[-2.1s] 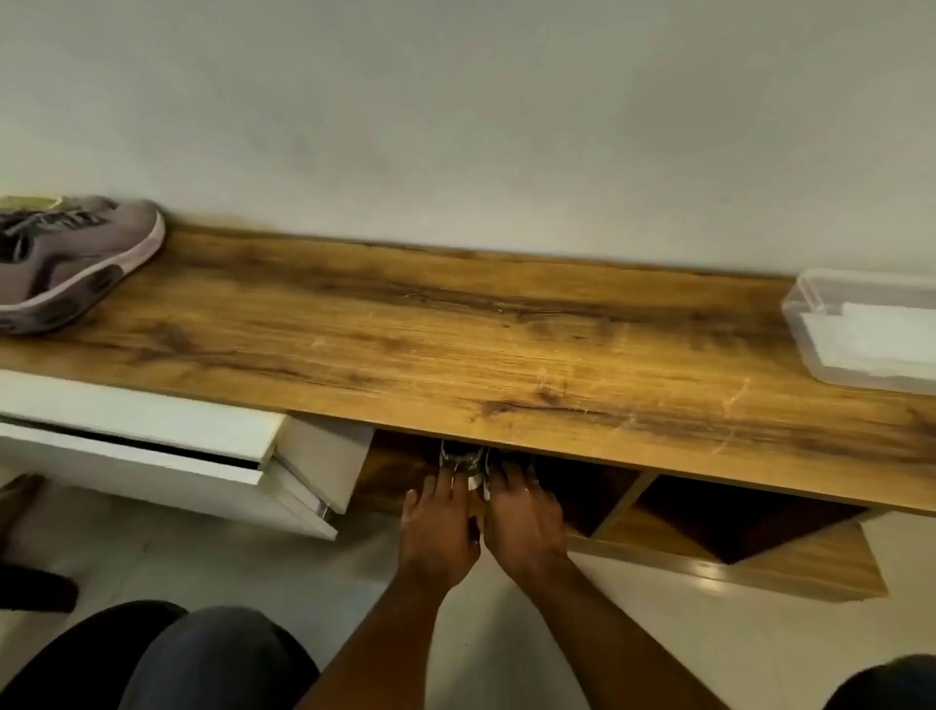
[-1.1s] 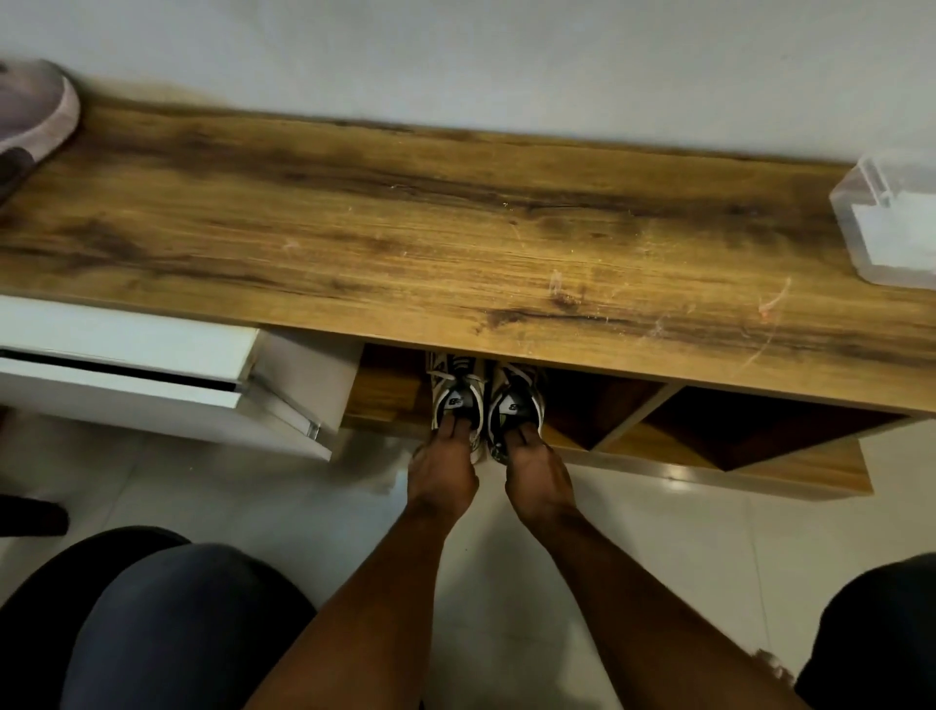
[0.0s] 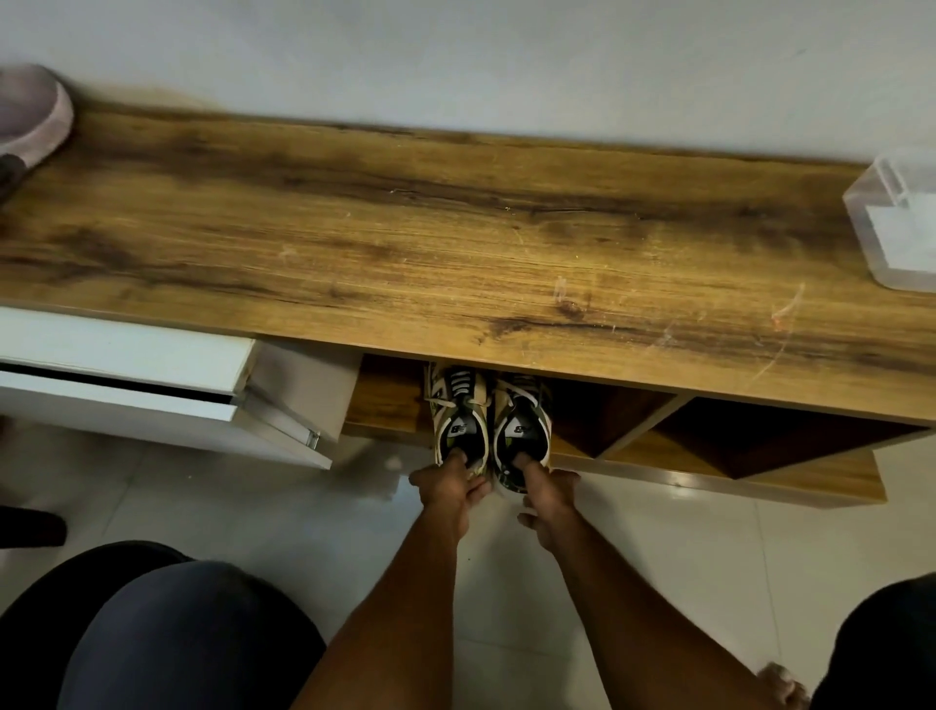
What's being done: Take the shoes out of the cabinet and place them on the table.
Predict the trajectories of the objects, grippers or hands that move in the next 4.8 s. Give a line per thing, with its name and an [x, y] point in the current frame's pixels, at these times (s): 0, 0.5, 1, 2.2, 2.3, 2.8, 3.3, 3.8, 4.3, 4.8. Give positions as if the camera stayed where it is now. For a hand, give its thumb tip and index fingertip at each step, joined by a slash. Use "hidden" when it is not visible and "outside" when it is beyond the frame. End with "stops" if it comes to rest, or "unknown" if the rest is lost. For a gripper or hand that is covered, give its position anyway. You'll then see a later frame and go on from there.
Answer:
cream and green camouflage sneaker: [459, 413] [460, 421] [470, 463] outside [670, 668] [702, 136] [618, 209] [614, 208] [596, 221] [595, 218]
cream and green camouflage sneaker: [521, 425] [530, 435] [560, 482] outside outside [869, 186] [723, 223] [706, 225] [696, 231] [697, 230]
left hand: [462, 456]/[448, 468] [466, 433]/[454, 465] [482, 462]/[502, 497] outside [732, 704]/outside [718, 216]/[671, 256] [605, 240]/[613, 265] [641, 220]/[588, 227] [570, 239]/[555, 197] [597, 188]/[559, 150]
right hand: [512, 457]/[549, 473] [529, 433]/[542, 469] [562, 473]/[576, 511] unknown

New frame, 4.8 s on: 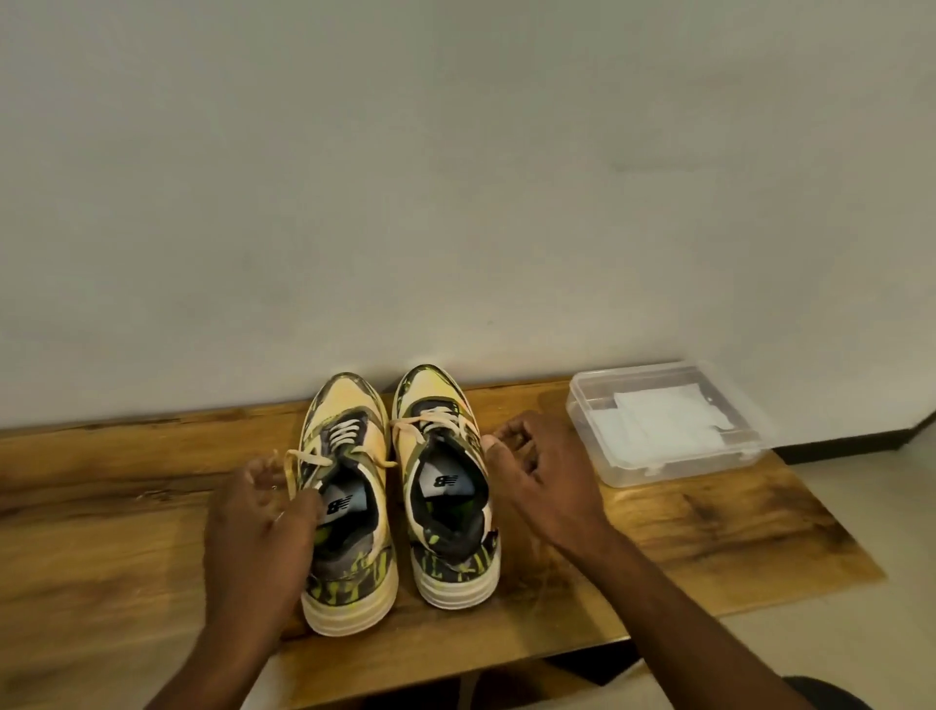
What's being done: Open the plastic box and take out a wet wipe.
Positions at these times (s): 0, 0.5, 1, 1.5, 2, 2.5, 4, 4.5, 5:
clear plastic box with hinged lid: [667, 423] [667, 423] [667, 412] [659, 407] [656, 405] [662, 406] [692, 444] [682, 456] [683, 483]
left hand: [316, 489]/[282, 452] [676, 480]/[669, 428] [639, 503]/[647, 458] [630, 502]/[638, 471] [634, 497]/[638, 471] [643, 467]/[654, 415] [623, 419]/[604, 391] [590, 352]/[573, 360] [565, 399]/[571, 392]
right hand: [488, 439]/[498, 436] [711, 450]/[709, 407] [731, 465]/[733, 415] [719, 461]/[730, 415] [711, 455]/[729, 413] [714, 452]/[748, 395] [800, 356]/[798, 361] [745, 354]/[758, 337] [702, 400]/[720, 370]

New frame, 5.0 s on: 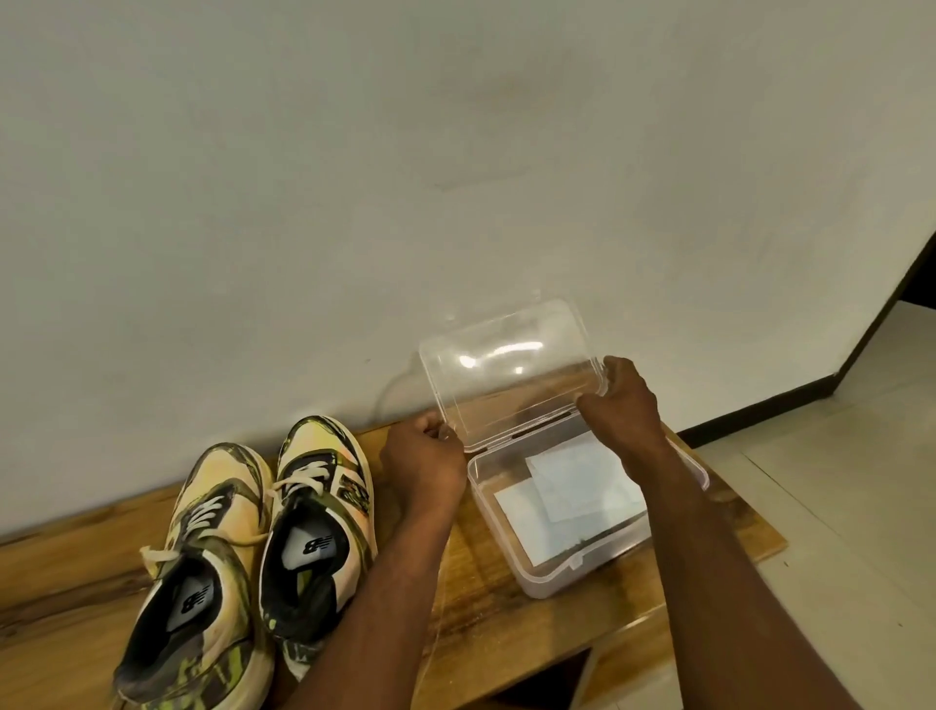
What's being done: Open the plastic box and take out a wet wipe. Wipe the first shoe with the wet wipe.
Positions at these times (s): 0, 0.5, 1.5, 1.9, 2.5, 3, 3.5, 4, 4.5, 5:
white wet wipe: [582, 477] [582, 477] [582, 477] [601, 482] [651, 456] [653, 428] [503, 406] [242, 476] [19, 513] outside
left hand: [447, 427]/[453, 418] [453, 449]/[467, 450] [543, 452]/[530, 437] [539, 454]/[526, 443] [552, 448]/[537, 427] [570, 440]/[562, 424] [481, 374]/[472, 389] [258, 422]/[218, 387] [209, 490]/[183, 431] [193, 475]/[175, 444]
right hand: [583, 399]/[599, 365] [586, 402]/[601, 380] [597, 437]/[609, 419] [598, 422]/[617, 406] [578, 394]/[596, 403] [601, 357]/[599, 365] [545, 328]/[546, 338] [358, 380]/[363, 374] [281, 456]/[281, 402] [277, 459]/[277, 424]

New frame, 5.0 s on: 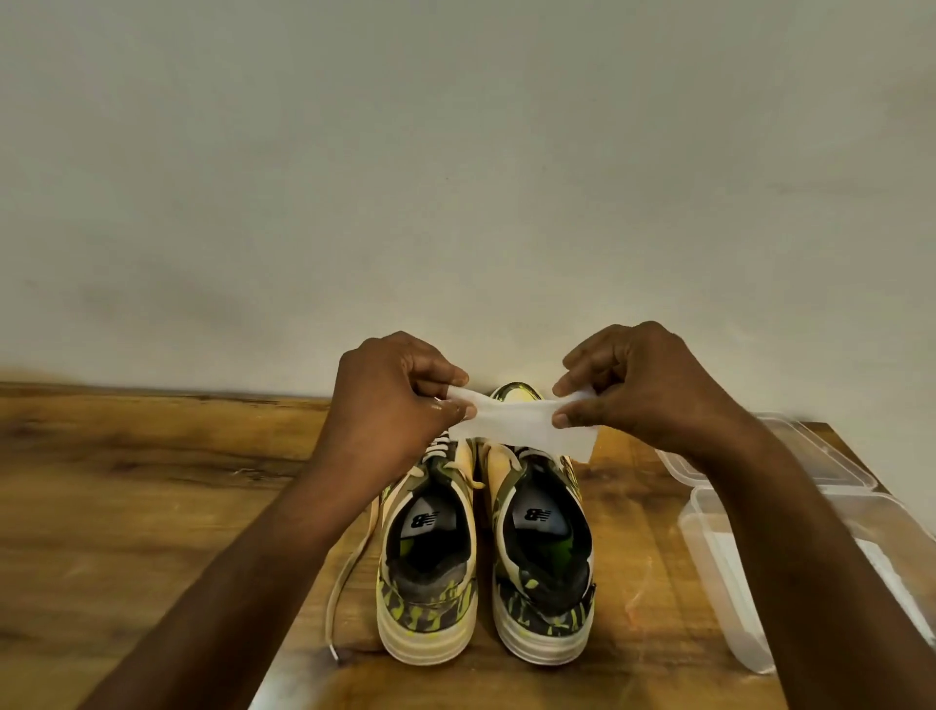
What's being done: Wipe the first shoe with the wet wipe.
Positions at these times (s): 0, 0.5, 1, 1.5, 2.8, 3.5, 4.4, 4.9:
cream and green camouflage sneaker: [538, 524] [538, 524] [538, 524] [538, 524] [524, 501] [438, 502] [505, 504] [504, 507]
white wet wipe: [521, 422] [528, 390] [540, 417] [572, 437] [605, 437] [577, 450] [618, 474] [554, 471]
left hand: [474, 409]/[467, 375] [472, 367]/[470, 369] [522, 429]/[489, 383] [543, 461]/[553, 382] [572, 549]/[543, 516] [488, 552]/[445, 548] [485, 519]/[491, 488] [525, 584]/[488, 478]
right hand: [551, 422]/[555, 388] [567, 370]/[574, 362] [557, 399]/[564, 392] [567, 408]/[569, 406] [602, 430]/[606, 403] [579, 441]/[579, 416] [610, 470]/[601, 439] [545, 471]/[535, 441]

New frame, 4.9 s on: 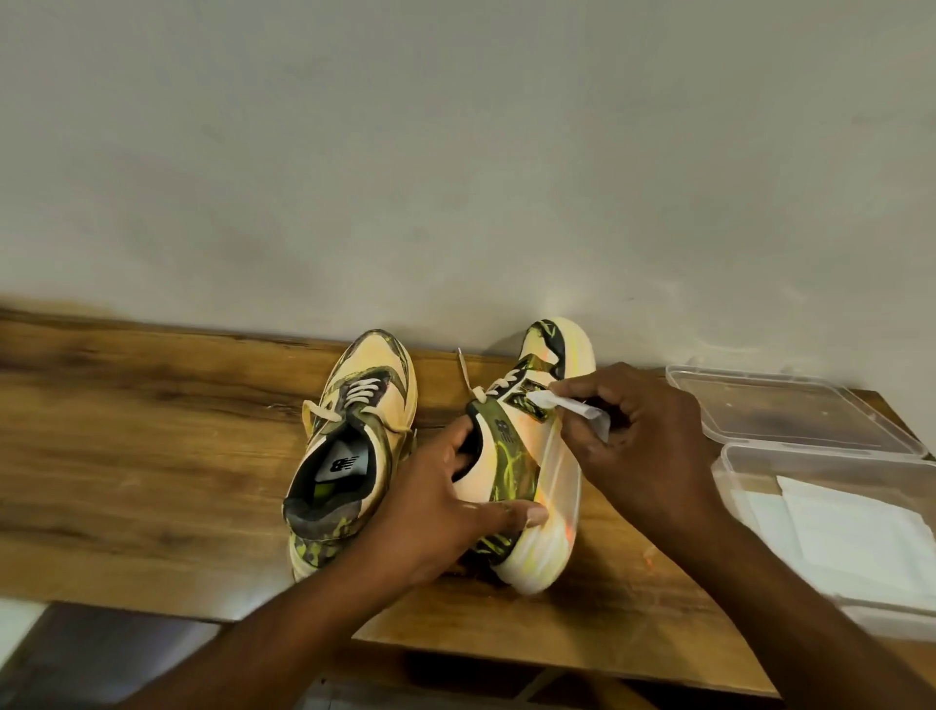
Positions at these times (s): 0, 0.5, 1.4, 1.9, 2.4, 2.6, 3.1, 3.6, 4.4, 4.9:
cream and green camouflage sneaker: [524, 451] [526, 451] [536, 450] [536, 456] stops
white wet wipe: [576, 411] [543, 427] [519, 449] [549, 458] [548, 430] [514, 478] [554, 474] [540, 432] [536, 441] [534, 470]
left hand: [540, 520]/[508, 420] [534, 510]/[512, 409] [531, 514]/[527, 408] [540, 521]/[528, 412] [538, 519]/[526, 412] [518, 517]/[523, 416] [534, 520]/[524, 414] [539, 523]/[529, 417] [552, 525]/[533, 418] [534, 525]/[535, 425]
right hand: [567, 415]/[558, 384] [540, 432]/[534, 399] [528, 457]/[515, 439] [540, 449]/[530, 434] [546, 433]/[536, 412] [510, 492]/[494, 475] [541, 464]/[526, 451] [530, 434]/[519, 416] [529, 444]/[509, 426] [519, 482]/[500, 468]

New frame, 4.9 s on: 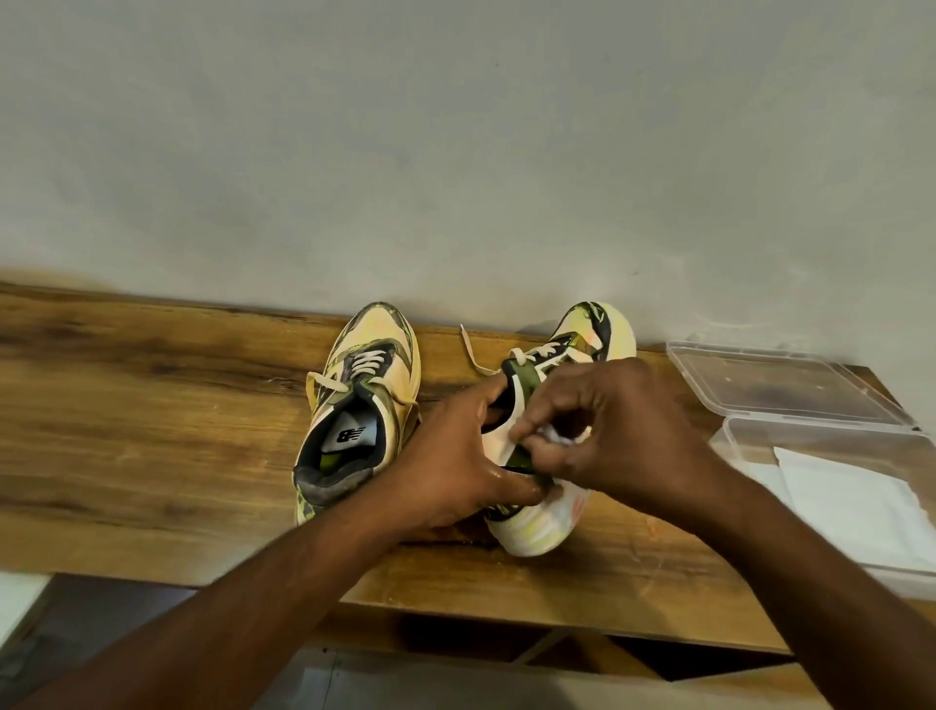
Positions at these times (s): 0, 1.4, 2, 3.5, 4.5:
white wet wipe: [547, 436] [562, 432] [597, 407] [579, 446] [556, 397]
left hand: [544, 491]/[545, 394] [543, 480]/[533, 389] [547, 478]/[529, 384] [555, 484]/[543, 390] [581, 495]/[555, 375]
right hand: [531, 448]/[513, 434] [555, 438]/[542, 426] [578, 408]/[567, 391] [561, 443]/[556, 432] [541, 387]/[534, 374]

